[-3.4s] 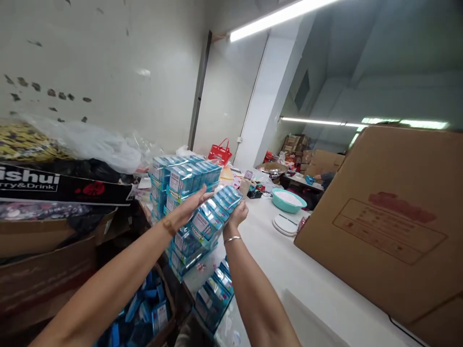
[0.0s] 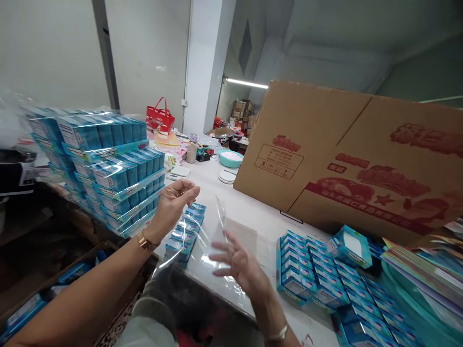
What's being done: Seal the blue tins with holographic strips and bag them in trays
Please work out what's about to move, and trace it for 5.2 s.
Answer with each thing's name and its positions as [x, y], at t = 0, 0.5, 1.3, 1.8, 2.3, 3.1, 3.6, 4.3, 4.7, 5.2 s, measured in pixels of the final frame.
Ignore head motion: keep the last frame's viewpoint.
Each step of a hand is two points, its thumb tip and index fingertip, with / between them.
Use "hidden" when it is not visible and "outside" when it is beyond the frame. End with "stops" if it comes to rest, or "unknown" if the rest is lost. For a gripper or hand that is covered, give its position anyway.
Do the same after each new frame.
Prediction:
tray of blue tins: [186, 231] [186, 231] [186, 231] [185, 233] [200, 201] [200, 199] [199, 202] [202, 225] [198, 239] [198, 242]
clear plastic bag: [195, 251] [186, 287] [161, 330] [167, 298] [203, 182] [201, 186] [200, 195] [202, 228] [197, 250] [197, 251]
left hand: [202, 187]/[197, 191] [188, 196]/[183, 204] [162, 247]/[163, 251] [174, 233]/[176, 240] [191, 184]/[193, 187] [191, 184]/[192, 187] [188, 202]/[187, 203] unknown
right hand: [242, 248]/[225, 231] [252, 261]/[227, 255] [198, 243]/[196, 249] [197, 239]/[194, 249] [212, 187]/[209, 193] [212, 189]/[210, 191] [204, 206]/[205, 207] [205, 206]/[204, 207] [212, 215]/[211, 211] [206, 208]/[203, 212]

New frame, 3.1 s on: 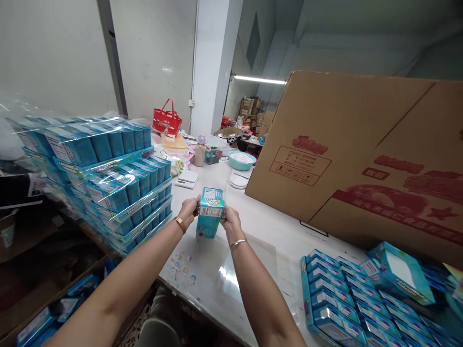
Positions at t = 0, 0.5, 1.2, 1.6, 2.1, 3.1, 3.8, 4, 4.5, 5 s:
tray of blue tins: [210, 212] [209, 214] [214, 245] [210, 264] [209, 269] [210, 267] [209, 266] [210, 266] [209, 270] [210, 272]
clear plastic bag: [211, 198] [210, 206] [214, 249] [209, 279] [209, 282] [210, 278] [209, 276] [210, 276] [209, 280] [210, 283]
left hand: [201, 195]/[201, 198] [197, 214]/[196, 215] unknown
right hand: [224, 200]/[222, 203] [215, 219]/[216, 220] [217, 222]/[215, 222] [225, 234]/[223, 227] [218, 225]/[215, 229] [216, 227]/[218, 223] [218, 224]/[219, 221] [217, 222]/[215, 219] stops

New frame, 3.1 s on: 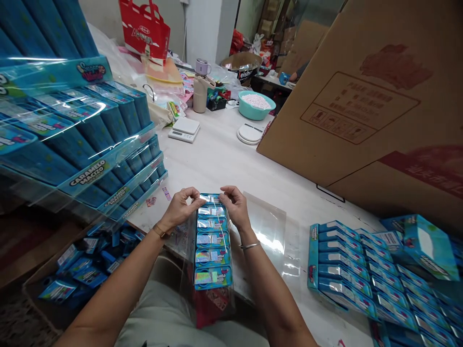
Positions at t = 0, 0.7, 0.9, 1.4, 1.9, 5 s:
left hand: [204, 200]/[198, 202] [207, 207]/[204, 198] [205, 198]/[206, 190] [209, 191]/[208, 197] [211, 189]/[207, 194] [352, 278]/[343, 267]
right hand: [220, 197]/[222, 190] [223, 192]/[223, 188] [221, 190]/[219, 185] [221, 190]/[219, 185] [220, 190]/[218, 186] [372, 338]/[359, 313]

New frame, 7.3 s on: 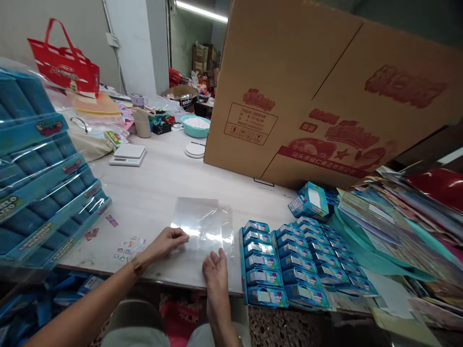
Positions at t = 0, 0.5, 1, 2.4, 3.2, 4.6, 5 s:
tray of blue tins: [262, 264] [262, 264] [262, 264] [262, 264] [262, 264] [260, 220] [258, 217]
clear plastic bag: [206, 234] [209, 243] [227, 269] outside outside [277, 182] [263, 207]
left hand: [192, 238]/[186, 246] [199, 230]/[205, 216] [214, 221]/[211, 223] [271, 303]/[273, 306] [254, 297]/[246, 311] [256, 199]/[253, 203] unknown
right hand: [206, 256]/[219, 244] [228, 273]/[221, 270] [274, 305]/[259, 304] [313, 339]/[304, 342] [295, 302]/[285, 307] [287, 208]/[282, 220] [267, 222]/[263, 225]

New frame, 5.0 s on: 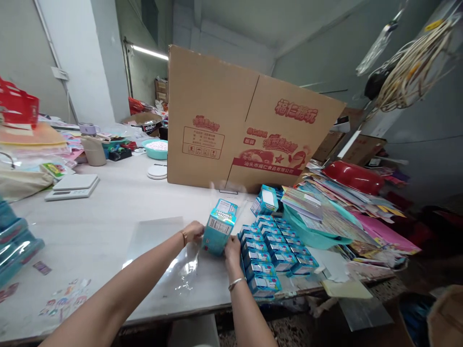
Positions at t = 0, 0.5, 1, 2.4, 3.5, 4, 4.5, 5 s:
tray of blue tins: [220, 227] [221, 228] [221, 275] [204, 275] [57, 273] stops
tray of blue tins: [258, 260] [258, 260] [258, 260] [258, 260] [258, 260] [258, 260] [245, 272] [244, 270]
clear plastic bag: [222, 216] [221, 223] [221, 286] [203, 276] [56, 274] stops

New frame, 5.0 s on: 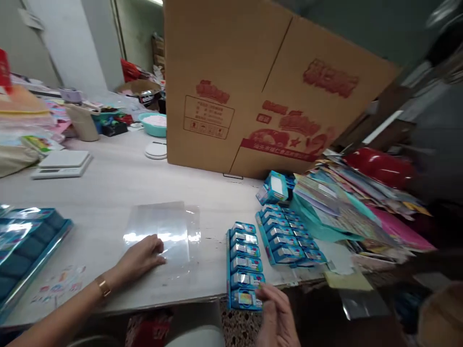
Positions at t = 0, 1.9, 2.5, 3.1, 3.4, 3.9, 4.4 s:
clear plastic bag: [165, 241] outside [221, 317] outside outside outside outside
left hand: [166, 254]/[162, 249] [216, 308]/[219, 305] [208, 252]/[204, 255] [257, 308]/[241, 324] [253, 312]/[239, 328] [248, 299]/[238, 308] [247, 300]/[234, 312]
right hand: [268, 300]/[262, 292] outside outside outside/[286, 322] [296, 324]/[286, 335] [287, 309]/[283, 315] [275, 300]/[266, 308]

